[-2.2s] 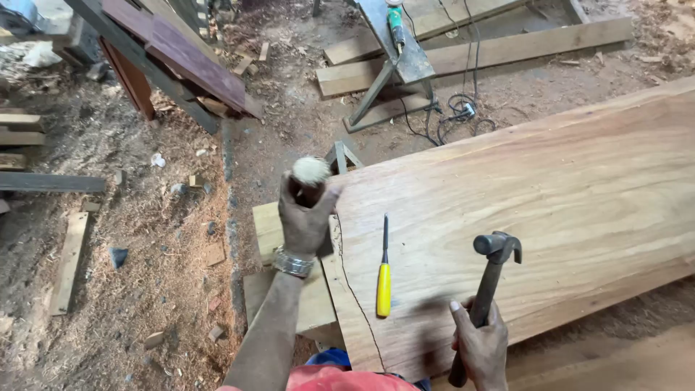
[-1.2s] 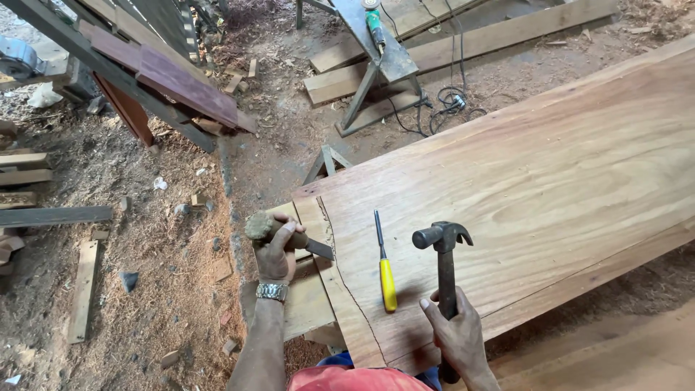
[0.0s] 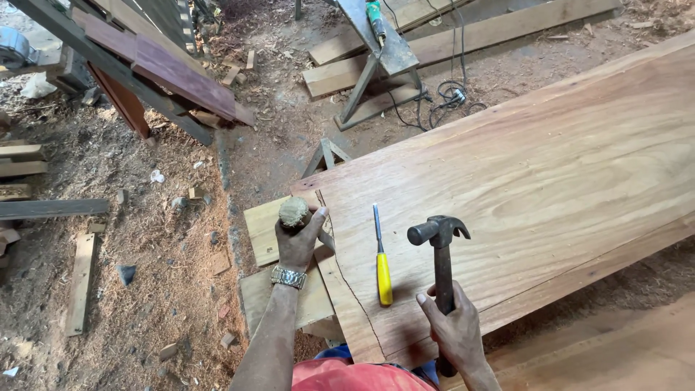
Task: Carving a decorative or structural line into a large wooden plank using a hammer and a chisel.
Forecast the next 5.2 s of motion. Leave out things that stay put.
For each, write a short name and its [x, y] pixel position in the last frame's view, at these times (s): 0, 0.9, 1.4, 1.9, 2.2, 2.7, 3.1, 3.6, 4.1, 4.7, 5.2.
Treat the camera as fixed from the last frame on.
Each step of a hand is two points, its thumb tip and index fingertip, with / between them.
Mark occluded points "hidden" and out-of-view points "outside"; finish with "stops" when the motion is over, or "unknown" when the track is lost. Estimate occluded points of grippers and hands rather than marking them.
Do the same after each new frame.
dark claw hammer: [443, 274] [442, 273] [441, 273] [424, 265] [401, 256] [368, 246] [361, 248] [358, 245] [358, 249] [358, 249] [362, 255]
wide chisel with worn wooden handle: [303, 223] [305, 223] [306, 225] [308, 230] [313, 235] [314, 237] [319, 246] [319, 243] [319, 247] stops
left hand: [324, 213]/[318, 210] [325, 215]/[319, 213] [326, 216]/[320, 214] [332, 220]/[326, 219] [337, 224]/[330, 221] [331, 243]/[337, 228] [341, 238]/[340, 234] [341, 238]/[340, 236] [344, 243]/[340, 232] [343, 241]/[338, 231] [330, 237]/[334, 230]
right hand: [419, 296]/[429, 297] [419, 294]/[430, 297] [418, 294]/[429, 297] [408, 292]/[423, 287] [399, 286]/[418, 276] [387, 273]/[401, 257] [381, 274]/[395, 258] [374, 271]/[390, 256] [379, 269]/[393, 260] [384, 266]/[391, 257] [398, 276]/[395, 265]

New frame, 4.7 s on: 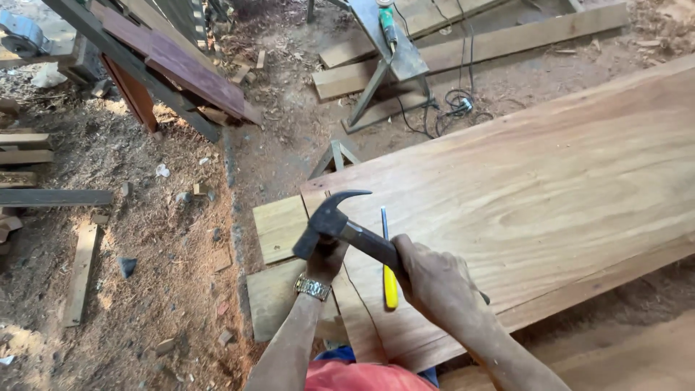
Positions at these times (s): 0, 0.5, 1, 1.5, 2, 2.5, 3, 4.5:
dark claw hammer: [369, 243] [371, 251] [369, 246] [382, 243] [385, 246] [384, 245] [380, 245] [374, 254]
wide chisel with worn wooden handle: [325, 243] [326, 248] [327, 245] [317, 231] [320, 231] [322, 229] [320, 231] [331, 256]
left hand: [348, 240]/[344, 229] [337, 235]/[340, 228] [348, 244]/[345, 235] [302, 225]/[325, 218] [308, 223]/[327, 215] [340, 238]/[320, 217] [308, 223]/[332, 215] [346, 246]/[347, 240]
right hand: [394, 261]/[401, 252] [406, 273]/[404, 263] [401, 266]/[396, 248] [405, 269]/[406, 251] [409, 274]/[411, 252] [410, 273]/[413, 253] [405, 271]/[409, 251] [411, 270]/[408, 263]

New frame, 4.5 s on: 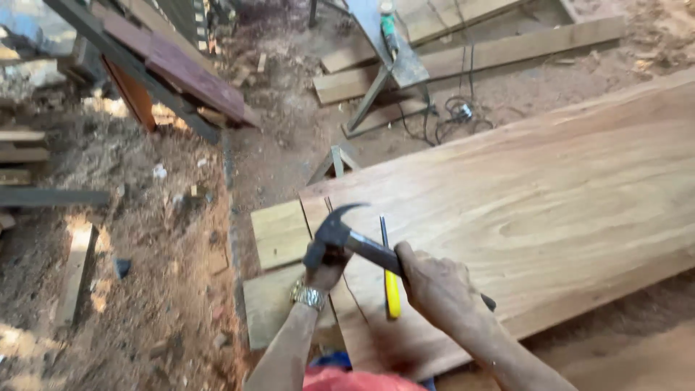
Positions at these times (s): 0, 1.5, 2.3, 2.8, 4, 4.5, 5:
dark claw hammer: [372, 252] [394, 246] [382, 238] [390, 230] [452, 275] [474, 294] [454, 264]
wide chisel with worn wooden handle: [329, 252] [324, 226] hidden hidden [315, 227] [313, 235] [306, 238]
left hand: [345, 242]/[346, 235] [338, 234]/[318, 216] [347, 239]/[348, 229] [348, 230]/[342, 224] [340, 223]/[334, 222] [333, 228]/[328, 225] [324, 225]/[319, 224]
right hand: [410, 269]/[407, 261] [414, 278]/[418, 257] [402, 267]/[402, 235] [404, 270]/[404, 232] [446, 300]/[461, 302] [470, 323]/[478, 320] [453, 289]/[467, 282]

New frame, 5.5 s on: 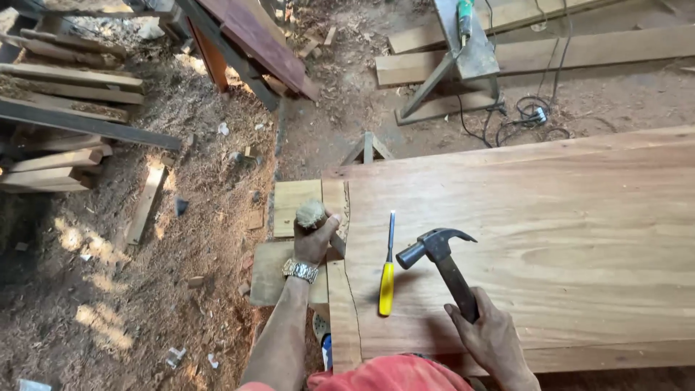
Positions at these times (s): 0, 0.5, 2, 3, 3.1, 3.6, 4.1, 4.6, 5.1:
dark claw hammer: [454, 279] [450, 278] [356, 245] [368, 256] [377, 243] [497, 309] [486, 308] [471, 301] [394, 271]
wide chisel with worn wooden handle: [318, 226] [318, 225] [326, 243] [329, 258] [329, 242] [333, 237] [332, 240] [329, 244] [330, 246]
left hand: [338, 217]/[334, 216] [338, 218]/[334, 218] [351, 237]/[347, 232] [353, 249]/[347, 238] [356, 250]/[350, 239] [357, 241]/[353, 237] [355, 242]/[351, 239] [352, 246]/[347, 244] [350, 250]/[350, 240]
right hand: [448, 307]/[467, 303] [444, 308]/[465, 302] [388, 264]/[390, 248] [401, 276]/[403, 267] [407, 276]/[409, 265] [484, 345]/[500, 335] [472, 343]/[488, 333] [459, 336]/[481, 334] [397, 308]/[414, 295]

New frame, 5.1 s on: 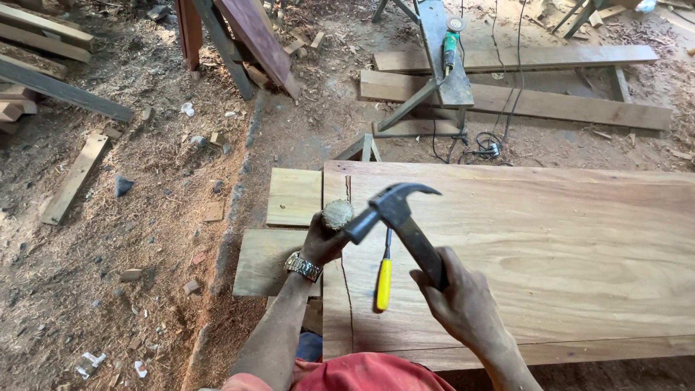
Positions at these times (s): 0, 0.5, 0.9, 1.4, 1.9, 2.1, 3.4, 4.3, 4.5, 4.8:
dark claw hammer: [415, 241] [388, 232] [384, 238] [383, 250] [396, 260] [385, 257] [398, 249] [378, 237] [383, 226] [377, 242]
wide chisel with worn wooden handle: [338, 223] [341, 226] [340, 235] [340, 245] [339, 237] [339, 254] [332, 223] [333, 236] [336, 228] [333, 242]
left hand: [358, 228]/[357, 219] [363, 230]/[357, 221] [351, 229]/[364, 223] [362, 245]/[358, 234] [344, 242]/[341, 225] [327, 230]/[349, 221] [337, 216]/[342, 212] [354, 231]/[352, 224] [357, 229]/[353, 220] [357, 235]/[353, 222]
right hand: [416, 274]/[431, 264] [403, 261]/[415, 248] [411, 265]/[413, 252] [406, 273]/[406, 253] [408, 272]/[411, 251] [411, 278]/[413, 267] [413, 278]/[419, 264] [405, 257]/[412, 250] [406, 252]/[406, 229] [410, 261]/[411, 250]

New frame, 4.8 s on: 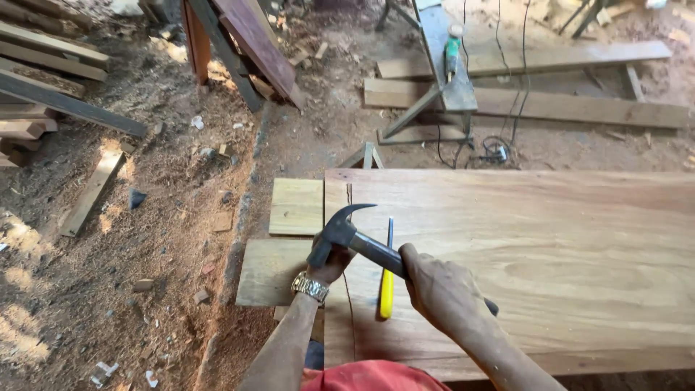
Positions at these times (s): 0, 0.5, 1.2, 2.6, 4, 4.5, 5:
dark claw hammer: [376, 252] [376, 252] [395, 255] [387, 255] [385, 256] [383, 254] [373, 252]
wide chisel with worn wooden handle: [335, 252] [333, 252] [330, 228] [324, 235] [322, 233] [324, 235] [329, 250]
left hand: [358, 245]/[354, 231] [342, 235]/[351, 231] [342, 232]/[339, 220] [342, 243]/[330, 224] [328, 234]/[327, 220] [350, 243]/[343, 228] [353, 247]/[348, 240]

